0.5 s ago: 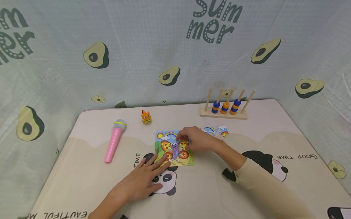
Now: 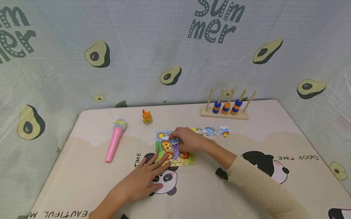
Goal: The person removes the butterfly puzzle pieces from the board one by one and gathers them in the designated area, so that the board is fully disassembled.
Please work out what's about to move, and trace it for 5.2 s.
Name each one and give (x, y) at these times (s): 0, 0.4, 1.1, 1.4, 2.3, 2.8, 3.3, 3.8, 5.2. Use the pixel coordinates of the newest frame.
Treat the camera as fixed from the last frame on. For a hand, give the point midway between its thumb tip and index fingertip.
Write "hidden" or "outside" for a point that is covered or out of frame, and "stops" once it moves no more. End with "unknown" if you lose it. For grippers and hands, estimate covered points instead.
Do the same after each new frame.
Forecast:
purple butterfly face puzzle piece: (175, 146) (175, 146) (175, 146) (175, 145) (176, 145) (182, 144) (191, 144) (203, 142) (214, 143)
right hand: (171, 145) (171, 146) (171, 146) (171, 147) (170, 147) (178, 146) (188, 145) (200, 142) (211, 143)

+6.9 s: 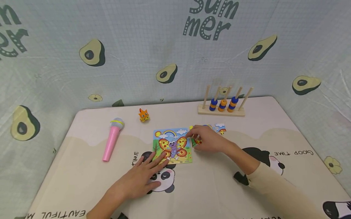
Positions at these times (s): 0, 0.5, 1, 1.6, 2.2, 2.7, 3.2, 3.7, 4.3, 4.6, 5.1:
yellow upper wing puzzle piece: (183, 142) (183, 142) (183, 143) (182, 143) (182, 143) (182, 143) (182, 142) (187, 141) (198, 139) (204, 139) (213, 139)
right hand: (188, 143) (180, 145) (178, 145) (177, 146) (177, 147) (176, 147) (177, 147) (182, 144) (194, 143) (200, 142) (210, 140)

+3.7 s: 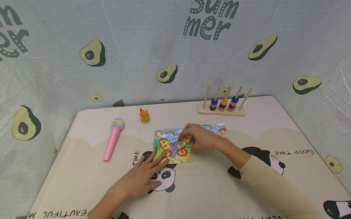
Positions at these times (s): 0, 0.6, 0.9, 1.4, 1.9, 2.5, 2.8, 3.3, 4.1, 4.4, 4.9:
yellow upper wing puzzle piece: (187, 141) (198, 139) (204, 139) (214, 139) (225, 139) (226, 141) (227, 141) (226, 139) stops
right hand: (182, 144) (194, 142) (201, 141) (211, 140) (221, 141) (221, 141) (225, 141) (226, 140) (226, 141) (222, 139) (205, 142)

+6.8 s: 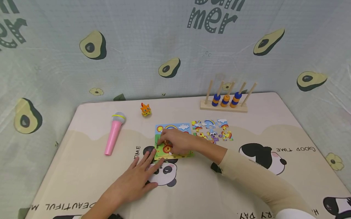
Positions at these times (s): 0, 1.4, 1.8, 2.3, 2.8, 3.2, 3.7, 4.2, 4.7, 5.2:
green corner puzzle piece with orange wing: (164, 151) (163, 151) (165, 150) (180, 148) (193, 149) (200, 150) stops
right hand: (161, 148) (160, 152) (164, 151) (176, 149) (191, 149) (197, 151) (199, 152) (199, 152) (199, 152) (191, 148)

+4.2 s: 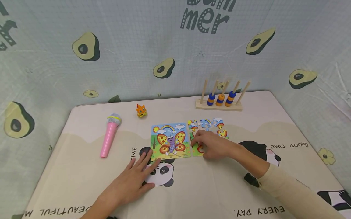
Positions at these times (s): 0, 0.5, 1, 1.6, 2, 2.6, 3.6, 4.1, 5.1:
butterfly lower body puzzle piece: (172, 151) (172, 151) (172, 151) (172, 151) (171, 151) (170, 151) (169, 151) (173, 149) (187, 147)
right hand: (196, 152) (195, 152) (187, 148) (170, 150) (167, 151) (168, 150) (166, 151) (169, 150) (185, 148)

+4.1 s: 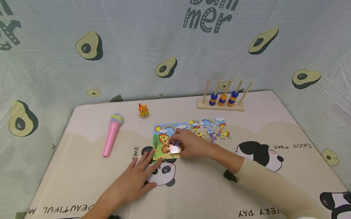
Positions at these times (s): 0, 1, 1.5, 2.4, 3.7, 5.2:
butterfly lower body puzzle piece: (175, 149) (189, 147) (198, 146) (213, 148) (213, 148) hidden
right hand: (171, 149) (187, 148) (197, 147) (212, 148) (205, 146) (180, 149)

